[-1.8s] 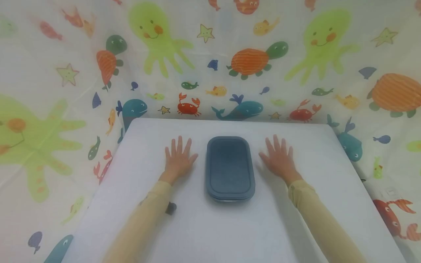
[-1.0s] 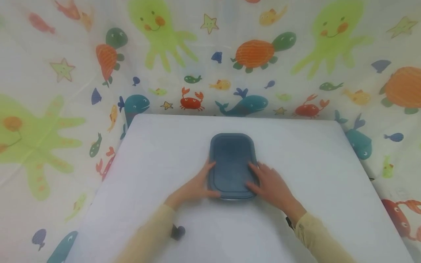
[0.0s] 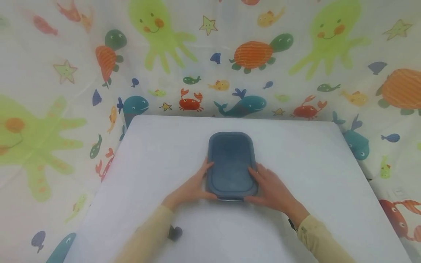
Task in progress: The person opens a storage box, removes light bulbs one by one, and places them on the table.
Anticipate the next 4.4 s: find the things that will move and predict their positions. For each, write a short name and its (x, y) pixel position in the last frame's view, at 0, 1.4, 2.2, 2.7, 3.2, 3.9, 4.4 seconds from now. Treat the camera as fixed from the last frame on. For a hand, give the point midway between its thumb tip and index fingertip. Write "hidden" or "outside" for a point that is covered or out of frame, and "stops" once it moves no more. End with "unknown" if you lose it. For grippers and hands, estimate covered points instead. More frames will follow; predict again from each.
dark blue box lid: (232, 164) (190, 151) (177, 159) (178, 161) stops
left hand: (211, 179) (171, 169) (158, 178) (158, 180) stops
right hand: (244, 185) (201, 167) (186, 175) (187, 177) (187, 180) (192, 180) (194, 177)

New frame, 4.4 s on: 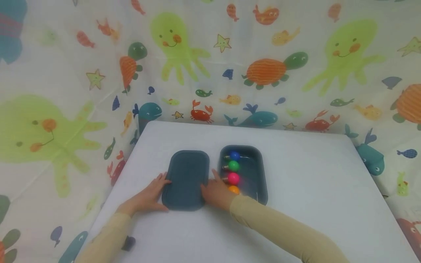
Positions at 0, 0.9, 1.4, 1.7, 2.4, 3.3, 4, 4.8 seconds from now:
right hand: (202, 193) (203, 188) (203, 183) (212, 175) (253, 169) (243, 152) (235, 145) (232, 152)

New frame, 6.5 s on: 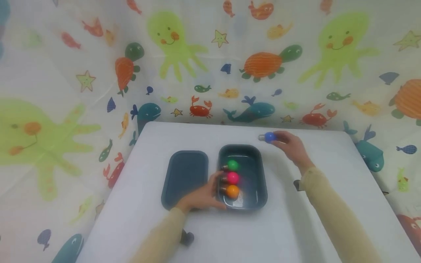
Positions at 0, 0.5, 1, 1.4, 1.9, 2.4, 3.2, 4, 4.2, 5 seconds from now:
blue light bulb: (268, 137) (284, 146) (286, 150) (285, 150) (288, 138) stops
green light bulb: (232, 166) (232, 166) (232, 166) (232, 166) (232, 166) (232, 166) (232, 166) (234, 155) (239, 149) (284, 139)
right hand: (268, 138) (287, 149) (288, 153) (288, 152) (291, 146) (264, 134) (235, 146) (232, 156) (237, 151) (286, 140)

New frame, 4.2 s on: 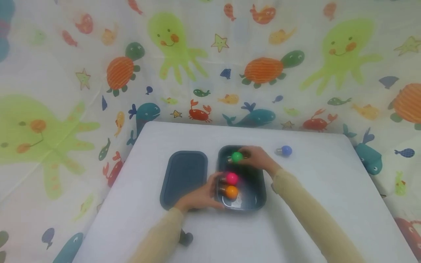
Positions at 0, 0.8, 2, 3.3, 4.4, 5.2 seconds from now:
green light bulb: (236, 157) (283, 149) (287, 156) (290, 160) stops
pink light bulb: (231, 179) (231, 179) (231, 179) (231, 179) (233, 176) (237, 167)
right hand: (234, 158) (285, 150) (292, 153) (246, 143) (228, 175) (232, 168)

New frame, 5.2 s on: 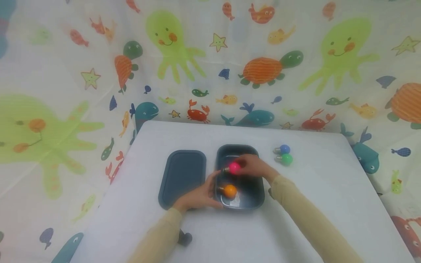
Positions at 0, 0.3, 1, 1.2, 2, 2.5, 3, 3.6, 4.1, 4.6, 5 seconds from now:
pink light bulb: (234, 168) (243, 157) (273, 156) (281, 159) (297, 177) stops
left hand: (218, 189) (218, 189) (216, 193) (217, 195) (221, 201) (221, 200) unknown
right hand: (229, 169) (240, 157) (271, 155) (280, 157) (295, 173) (295, 174) (296, 164) (280, 155) (262, 154) (246, 159) (235, 171)

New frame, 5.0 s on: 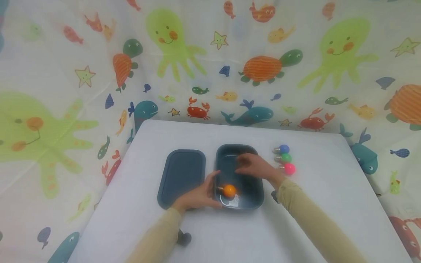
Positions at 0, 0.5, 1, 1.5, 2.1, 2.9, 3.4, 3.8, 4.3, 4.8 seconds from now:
orange light bulb: (228, 191) (228, 191) (228, 190) (229, 187) (241, 167) (278, 163) (294, 174) (297, 185) stops
right hand: (232, 166) (226, 185) (226, 193) (227, 189) (238, 167) (277, 163) (295, 174) (297, 184) stops

